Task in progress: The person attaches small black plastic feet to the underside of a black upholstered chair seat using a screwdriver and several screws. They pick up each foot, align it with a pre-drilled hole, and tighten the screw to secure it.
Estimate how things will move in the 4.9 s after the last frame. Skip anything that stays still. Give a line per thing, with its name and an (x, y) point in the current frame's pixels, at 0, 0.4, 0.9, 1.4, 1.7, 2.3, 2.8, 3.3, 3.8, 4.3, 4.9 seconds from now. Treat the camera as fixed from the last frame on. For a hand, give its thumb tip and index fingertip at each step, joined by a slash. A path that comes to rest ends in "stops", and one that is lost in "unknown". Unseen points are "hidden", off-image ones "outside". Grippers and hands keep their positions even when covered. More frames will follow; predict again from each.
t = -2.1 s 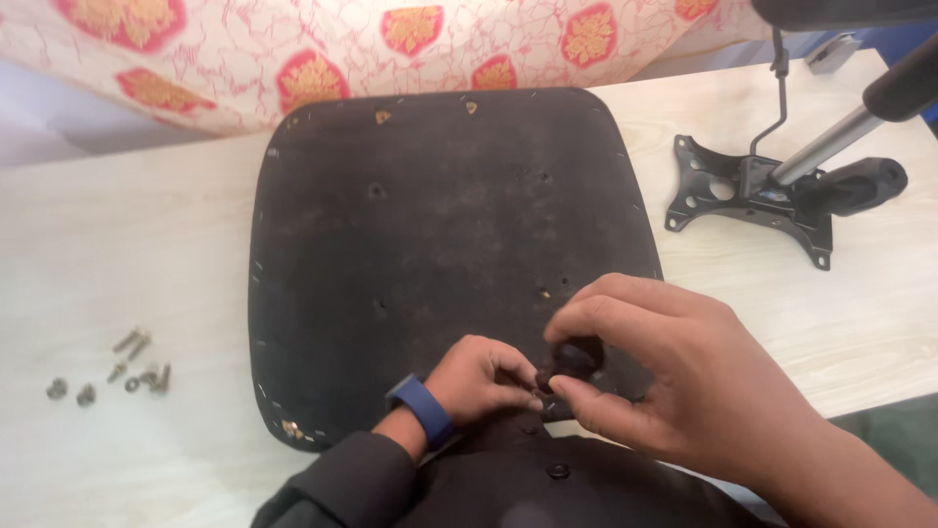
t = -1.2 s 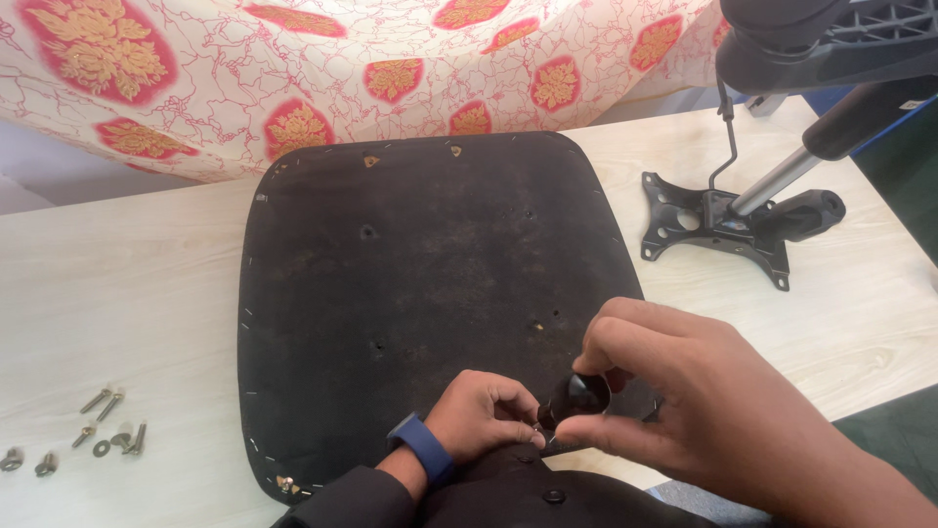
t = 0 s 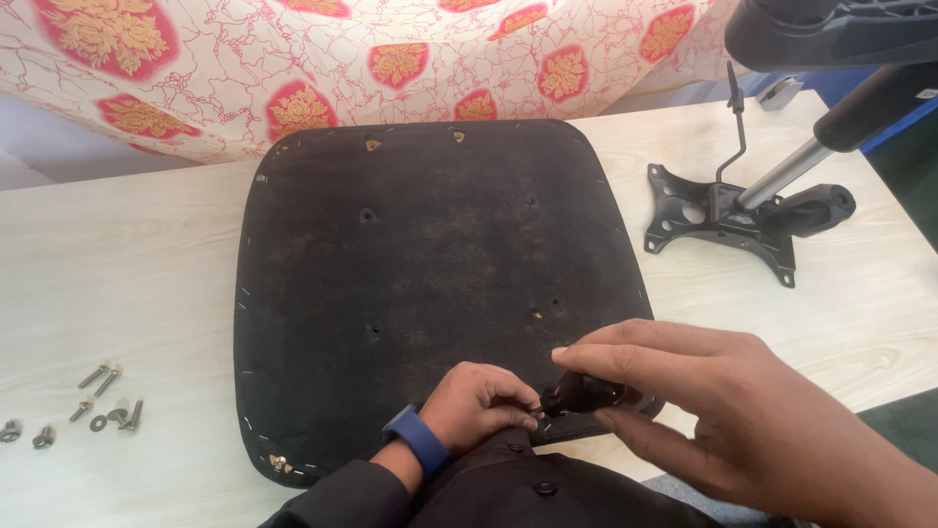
black-handled screwdriver: (580, 393) (593, 400) (600, 399) (599, 388) (583, 381) (579, 397) (569, 381) (578, 384) (583, 384) stops
right hand: (601, 425)/(557, 364) (599, 447)/(587, 386) (582, 433)/(614, 378) (598, 426)/(608, 373) (615, 412)/(581, 384) (603, 424)/(559, 384) (612, 408)/(558, 346) (611, 399)/(582, 364) (603, 410)/(577, 359) (608, 412)/(588, 354) (599, 432)/(585, 360)

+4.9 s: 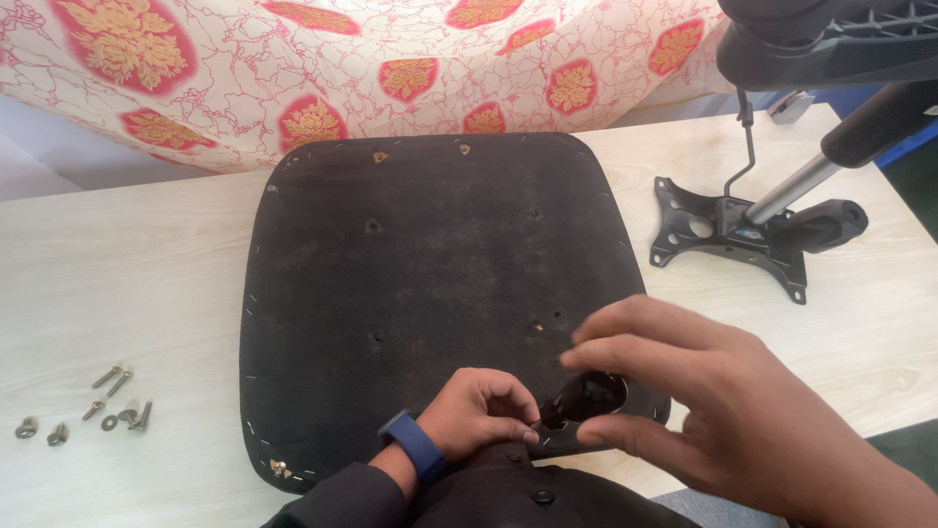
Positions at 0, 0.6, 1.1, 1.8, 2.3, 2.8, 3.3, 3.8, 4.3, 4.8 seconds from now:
black-handled screwdriver: (586, 396) (583, 392) (587, 394) (587, 393) (579, 395) (583, 399) (579, 399) (585, 396) (567, 396) (571, 397)
right hand: (594, 441)/(582, 370) (603, 418)/(580, 363) (599, 427)/(582, 363) (594, 424)/(579, 367) (597, 436)/(566, 362) (594, 434)/(577, 378) (598, 437)/(569, 371) (603, 431)/(573, 373) (602, 428)/(557, 368) (601, 417)/(563, 374)

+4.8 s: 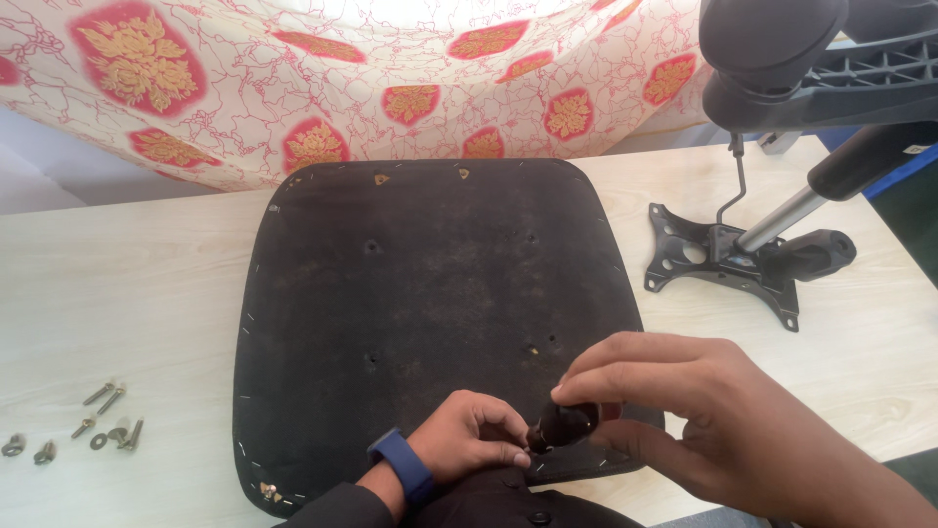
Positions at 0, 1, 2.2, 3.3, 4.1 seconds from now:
right hand: (596, 445)/(558, 401) (600, 448)/(563, 405) (584, 458)/(552, 403) (576, 448)/(552, 404) (567, 465)/(552, 407)

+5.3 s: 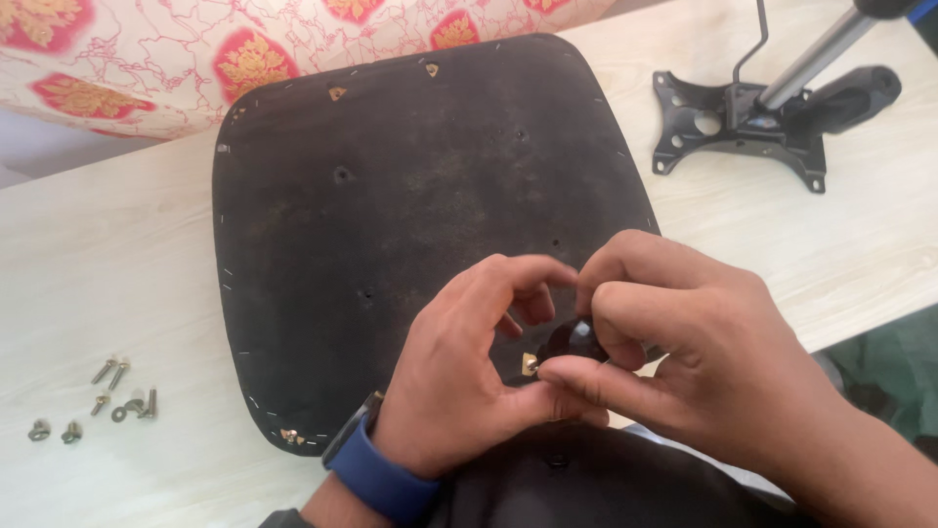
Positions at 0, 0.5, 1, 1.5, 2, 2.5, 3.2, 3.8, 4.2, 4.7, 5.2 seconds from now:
black-handled screwdriver: (575, 342) (564, 346) (569, 353) (577, 345) (575, 343) (578, 337) (584, 336) (575, 322) stops
left hand: (608, 402)/(573, 274) (561, 382)/(564, 228) (583, 395)/(590, 258) (601, 404)/(582, 240) (585, 387)/(582, 248) (581, 369)/(587, 238) (584, 383)/(573, 232) (584, 354)/(585, 237) (577, 346)/(571, 236) (581, 361)/(570, 240) (586, 365)/(584, 242)
right hand: (564, 376)/(643, 363) (579, 386)/(578, 331) (578, 399)/(563, 331) (576, 393)/(570, 319) (594, 382)/(561, 313) (595, 381)/(565, 307) (591, 377)/(559, 308) (598, 346)/(561, 297) (594, 342)/(564, 297) (602, 350)/(557, 297) (587, 368)/(565, 293)

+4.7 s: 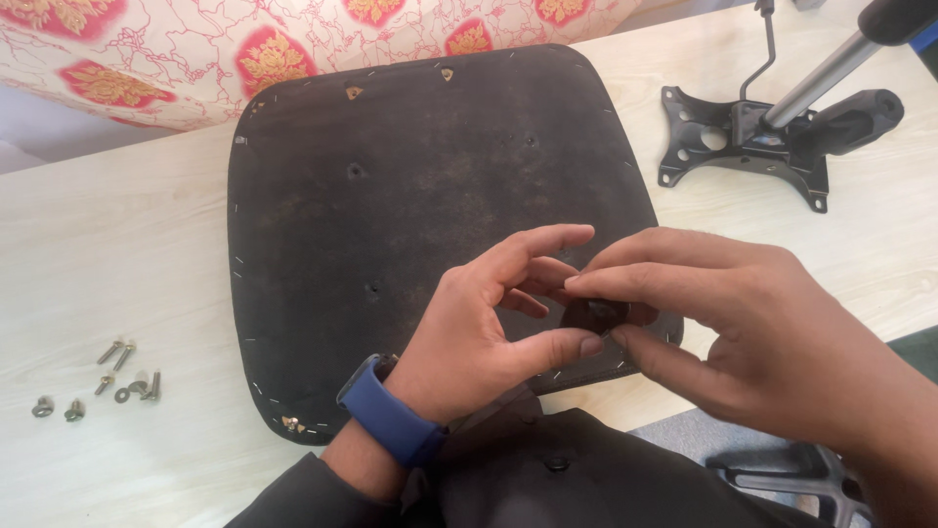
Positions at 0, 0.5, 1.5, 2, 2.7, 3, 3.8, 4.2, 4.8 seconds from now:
left hand: (595, 351)/(587, 234) (599, 355)/(601, 236) (605, 367)/(590, 248) (593, 350)/(597, 238) (602, 382)/(592, 205) (602, 374)/(592, 204) (591, 372)/(591, 219) (594, 376)/(593, 228) (592, 364)/(589, 227)
right hand: (615, 342)/(573, 289) (600, 360)/(580, 286) (606, 334)/(605, 283) (616, 347)/(597, 286) (616, 342)/(590, 289) (612, 335)/(576, 286) (614, 357)/(587, 295) (625, 355)/(593, 291) (623, 343)/(576, 280)

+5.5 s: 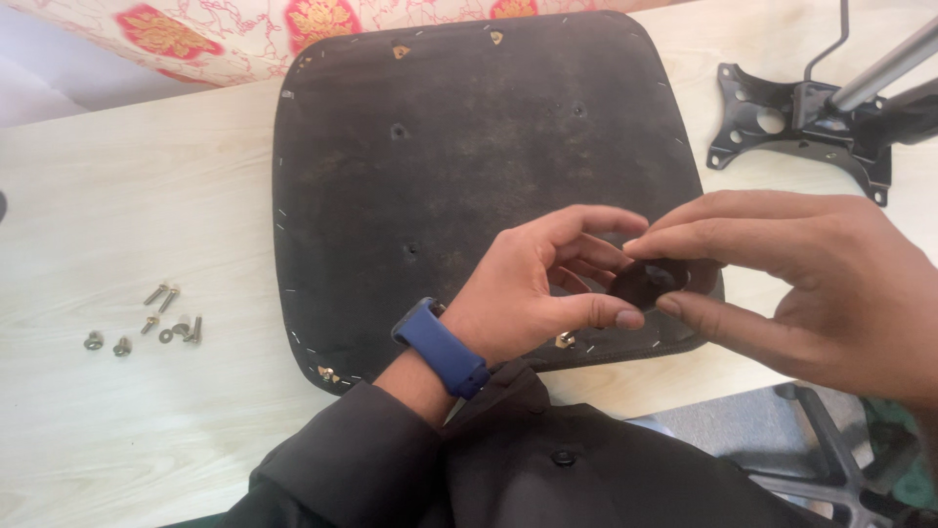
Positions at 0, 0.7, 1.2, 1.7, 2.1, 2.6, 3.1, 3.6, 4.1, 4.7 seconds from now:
black-handled screwdriver: (646, 283) (662, 280) (665, 278) (658, 288) (662, 281) (663, 291) (676, 296) (694, 303) (702, 305) (664, 289)
left hand: (634, 318)/(639, 225) (652, 330)/(643, 264) (652, 309)/(659, 259) (654, 329)/(648, 260) (672, 324)/(648, 256) (691, 344)/(636, 224) (696, 332)/(651, 231) (689, 328)/(639, 222) (697, 326)/(645, 217) (682, 338)/(627, 212)
right hand: (672, 307)/(634, 249) (687, 307)/(670, 251) (689, 304)/(646, 261) (674, 316)/(630, 274) (679, 321)/(641, 264) (679, 327)/(662, 264) (685, 337)/(656, 288) (710, 340)/(658, 281) (725, 326)/(676, 300) (681, 327)/(650, 274)

